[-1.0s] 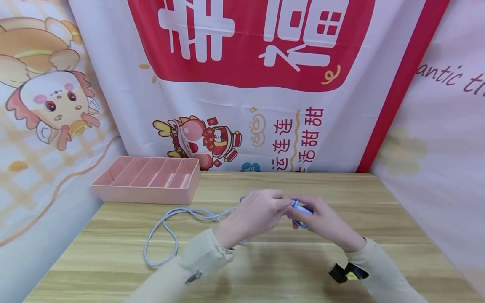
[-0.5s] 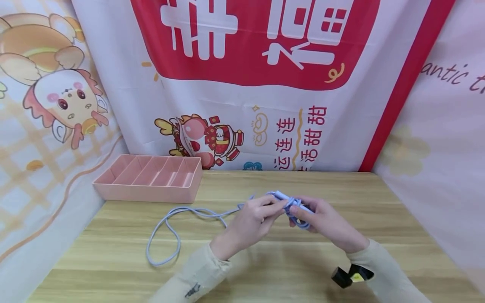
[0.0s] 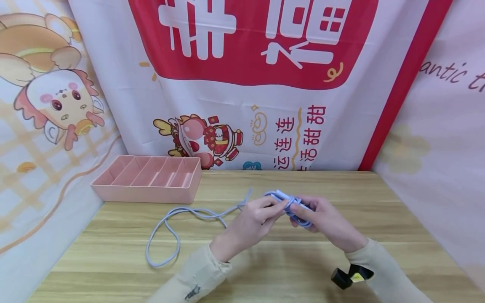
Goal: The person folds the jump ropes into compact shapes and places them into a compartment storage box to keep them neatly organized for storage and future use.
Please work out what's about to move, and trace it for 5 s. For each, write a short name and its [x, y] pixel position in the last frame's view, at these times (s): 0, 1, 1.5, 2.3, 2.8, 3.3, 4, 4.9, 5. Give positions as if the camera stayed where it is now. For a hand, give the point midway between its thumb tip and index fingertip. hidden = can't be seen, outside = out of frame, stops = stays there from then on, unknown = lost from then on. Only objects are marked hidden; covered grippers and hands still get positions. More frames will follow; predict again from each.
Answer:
light blue jump rope: [293, 205] [294, 204] [294, 199] [294, 199] [295, 200] [295, 201] [289, 220] [285, 229] [285, 228]
left hand: [283, 208] [286, 212] [286, 210] [285, 213] [285, 214] [279, 218] [266, 215] [276, 219] [277, 219]
right hand: [285, 206] [284, 204] [287, 200] [291, 196] [293, 196] [293, 198] [281, 222] [276, 236] [274, 234]

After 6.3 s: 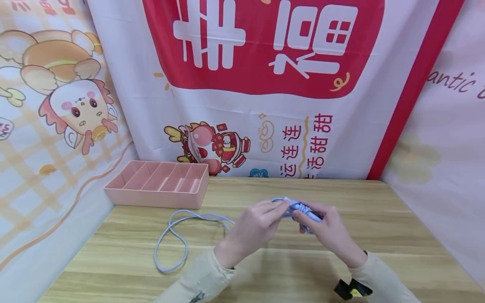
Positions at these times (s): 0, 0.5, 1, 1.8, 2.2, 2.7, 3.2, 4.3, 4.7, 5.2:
light blue jump rope: [300, 209] [296, 207] [297, 206] [302, 210] [302, 213] [303, 210] [307, 208] [295, 232] [295, 228] [293, 233]
left hand: [284, 210] [282, 209] [288, 215] [294, 220] [294, 220] [294, 221] [293, 221] [273, 236] [273, 225] [270, 223]
right hand: [289, 208] [291, 207] [292, 205] [295, 212] [297, 211] [303, 211] [308, 208] [292, 228] [293, 225] [290, 233]

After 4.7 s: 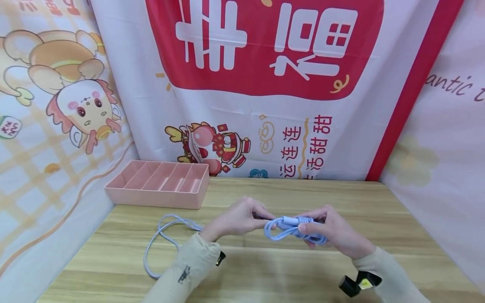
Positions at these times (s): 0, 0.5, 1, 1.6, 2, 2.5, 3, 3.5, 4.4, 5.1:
light blue jump rope: [294, 227] [292, 232] [291, 233] [287, 232] [287, 230] [293, 222] [297, 210] stops
left hand: [273, 225] [269, 222] [273, 222] [274, 224] [279, 224] [282, 218] [285, 211] [284, 218] [290, 222] [291, 223]
right hand: [291, 224] [289, 232] [285, 238] [276, 236] [273, 231] [278, 220] [289, 208] stops

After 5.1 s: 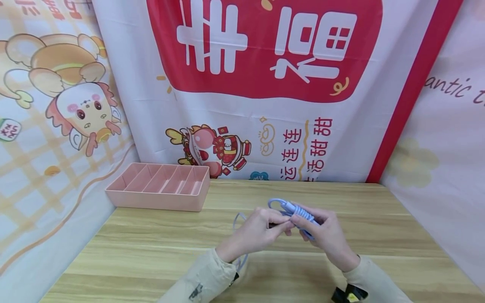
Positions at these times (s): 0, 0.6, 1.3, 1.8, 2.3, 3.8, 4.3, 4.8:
light blue jump rope: [299, 214] [300, 213] [299, 215] [296, 223] [293, 226] [288, 238] [294, 229] [295, 224]
left hand: [292, 226] [292, 224] [288, 228] [274, 230] [271, 222] [275, 231] [284, 226] [282, 221]
right hand: [289, 211] [293, 209] [296, 211] [294, 222] [289, 226] [275, 240] [280, 226] [285, 221]

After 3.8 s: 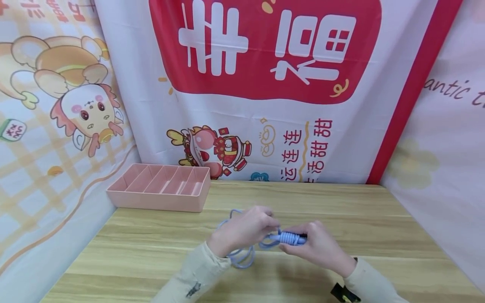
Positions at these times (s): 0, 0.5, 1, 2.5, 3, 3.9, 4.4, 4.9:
light blue jump rope: [288, 238] [294, 229] [295, 224] [293, 220] [298, 215] stops
left hand: [275, 231] [284, 226] [282, 220] [282, 219] [286, 213] [288, 221] stops
right hand: [275, 240] [280, 226] [285, 221] [286, 217] [288, 212] stops

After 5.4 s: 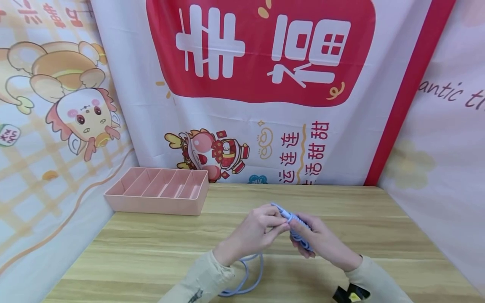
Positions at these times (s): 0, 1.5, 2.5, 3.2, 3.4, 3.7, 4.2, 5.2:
light blue jump rope: [294, 221] [296, 222] [297, 227] [285, 245] [285, 244] [287, 234] [298, 222] [298, 212]
left hand: [286, 226] [283, 225] [269, 229] [274, 230] [274, 229] [276, 229] [286, 221] [283, 222]
right hand: [284, 223] [289, 218] [293, 225] [278, 252] [274, 248] [272, 233] [283, 217] [291, 209]

